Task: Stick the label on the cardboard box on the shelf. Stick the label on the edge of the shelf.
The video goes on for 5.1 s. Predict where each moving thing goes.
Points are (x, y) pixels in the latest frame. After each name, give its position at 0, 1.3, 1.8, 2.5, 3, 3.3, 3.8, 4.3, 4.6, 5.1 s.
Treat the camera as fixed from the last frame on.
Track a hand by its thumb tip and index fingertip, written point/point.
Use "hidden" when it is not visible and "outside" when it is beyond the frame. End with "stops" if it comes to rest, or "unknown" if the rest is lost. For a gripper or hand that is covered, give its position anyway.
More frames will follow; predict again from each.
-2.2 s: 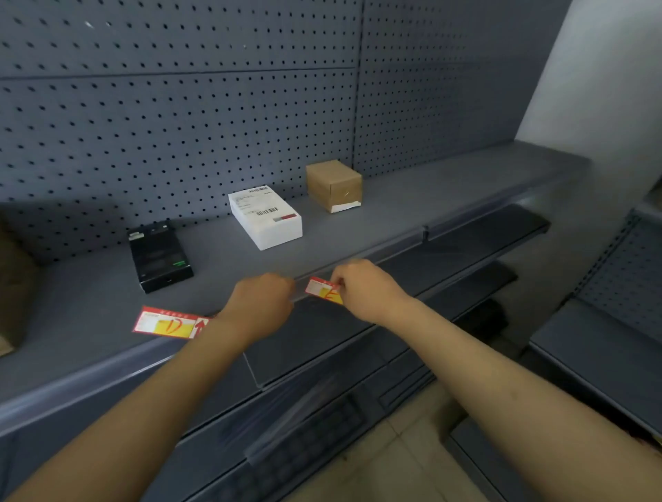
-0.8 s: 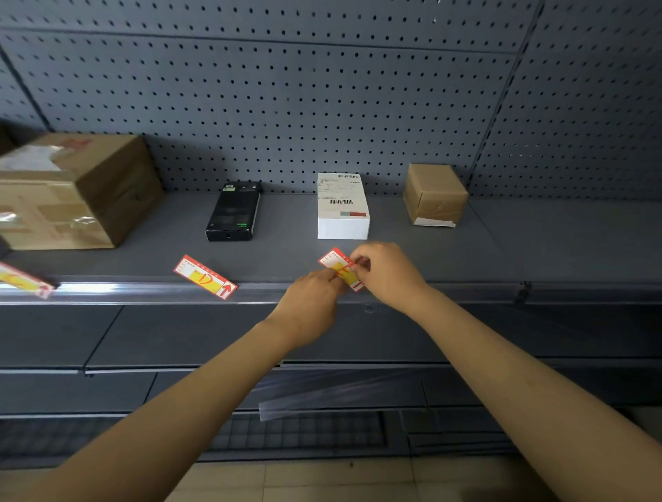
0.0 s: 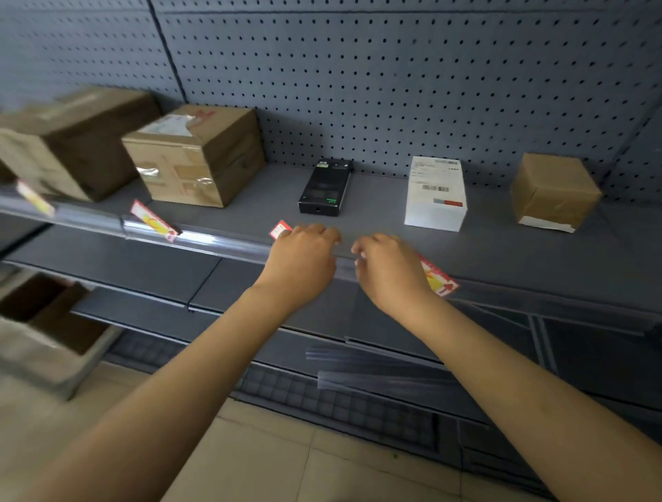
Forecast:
red and yellow label marked F: hidden outside outside outside outside outside outside (142, 384) (317, 433) (630, 445)
left hand: (328, 252)/(336, 235) outside outside outside outside outside outside (130, 325)/(164, 312) (303, 335)/(337, 321) (548, 354)/(568, 335)
right hand: (364, 257)/(355, 248) outside outside outside/(3, 125) outside outside outside (104, 424)/(148, 380) (311, 477)/(330, 441) outside/(652, 448)

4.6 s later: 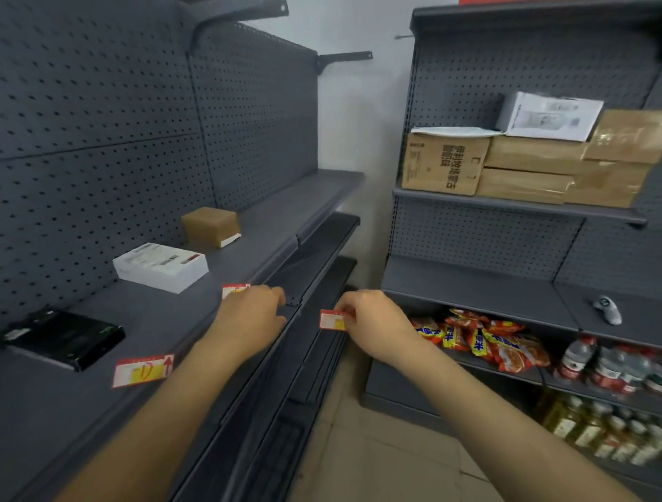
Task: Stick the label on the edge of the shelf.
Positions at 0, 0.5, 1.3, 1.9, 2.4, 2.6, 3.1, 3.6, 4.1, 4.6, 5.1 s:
red and yellow label marked F: (333, 320) (342, 250) (285, 237) (282, 239) (279, 239) (278, 239) (278, 239) (282, 249) (281, 248) (283, 252) (279, 260)
left hand: (285, 313)/(281, 298) (311, 253)/(305, 246) (280, 245)/(279, 236) (285, 247)/(279, 243) (285, 249)/(277, 245) (285, 249)/(276, 246) (285, 251)/(277, 245) (282, 249)/(279, 248) (273, 240)/(267, 231) (274, 247)/(275, 243) (274, 260)/(269, 254)
right hand: (351, 314)/(338, 312) (355, 244)/(345, 245) (281, 229)/(280, 233) (287, 231)/(282, 231) (284, 231)/(279, 229) (284, 232)/(278, 230) (283, 230)/(277, 229) (284, 240)/(274, 239) (289, 235)/(283, 234) (289, 242)/(286, 242) (291, 248)/(289, 248)

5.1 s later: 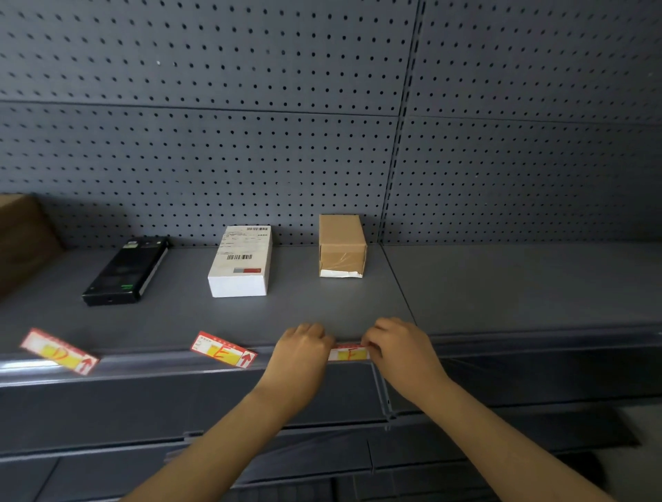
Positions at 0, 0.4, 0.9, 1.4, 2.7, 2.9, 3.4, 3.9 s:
red and yellow label marked E: (223, 350) (223, 350) (223, 350) (232, 352) (232, 361) (225, 362) (231, 361) (231, 361)
left hand: (320, 350)/(331, 334) (323, 351)/(330, 335) (316, 356)/(325, 339) (199, 330)/(220, 309) (198, 356)/(214, 342) (184, 358)/(206, 340) (21, 354)/(51, 320) (17, 343)/(41, 341)
right hand: (373, 352)/(367, 352) (387, 368)/(380, 367) (371, 390)/(353, 373) (247, 347)/(243, 341) (253, 375)/(245, 373) (250, 389)/(237, 372) (85, 361)/(87, 349) (65, 368)/(74, 362)

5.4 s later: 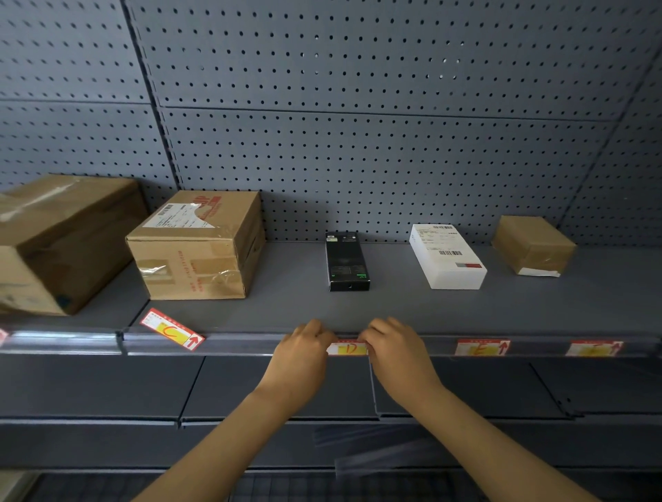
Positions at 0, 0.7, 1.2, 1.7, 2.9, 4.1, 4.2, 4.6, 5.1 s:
red and yellow label marked C: (172, 329) (172, 329) (178, 329) (186, 338) (186, 348) (197, 347) stops
left hand: (319, 345)/(338, 330) (188, 345)/(201, 335) (127, 338)/(146, 320) (145, 324)/(157, 322) (124, 369)/(145, 358) outside outside outside outside
right hand: (378, 367)/(367, 356) (242, 340)/(230, 338) (183, 330)/(190, 328) (195, 333)/(192, 332) (192, 338)/(186, 336) (29, 337)/(18, 336) (8, 330)/(0, 326) outside outside

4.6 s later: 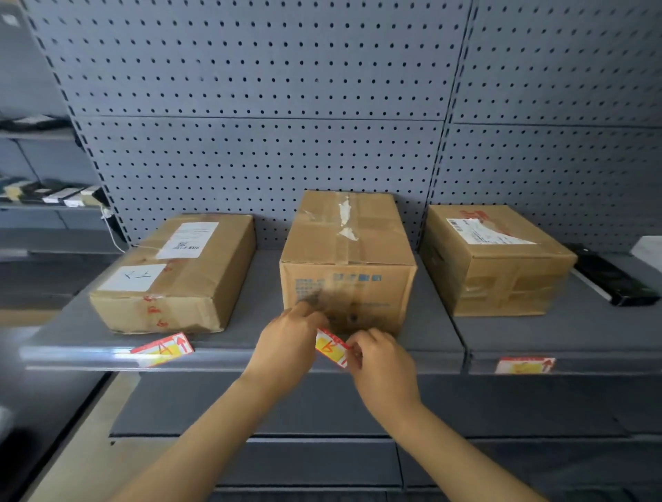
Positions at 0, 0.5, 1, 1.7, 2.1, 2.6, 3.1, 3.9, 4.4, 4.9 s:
red and yellow label marked B: (331, 347) (342, 352) (343, 361) (343, 364) (334, 363) (348, 363) stops
red and yellow label marked A: (161, 350) (161, 350) (161, 350) (161, 350) (161, 350) (175, 348) (159, 355) (156, 361) (150, 362) (139, 365)
left hand: (308, 335)/(324, 324) (320, 342)/(330, 342) (316, 364)/(325, 360) (309, 363)/(329, 353) (303, 366)/(317, 357) (146, 365)/(159, 346) (133, 363)/(123, 356) (112, 390)/(118, 372) (111, 349)/(133, 335) (106, 365)/(133, 352)
right hand: (345, 349)/(346, 343) (362, 346)/(359, 347) (369, 356)/(359, 357) (369, 353)/(357, 351) (350, 349)/(340, 349) (210, 350)/(197, 344) (174, 343)/(168, 345) (177, 367)/(166, 360) (184, 373)/(170, 363) (191, 367)/(175, 365)

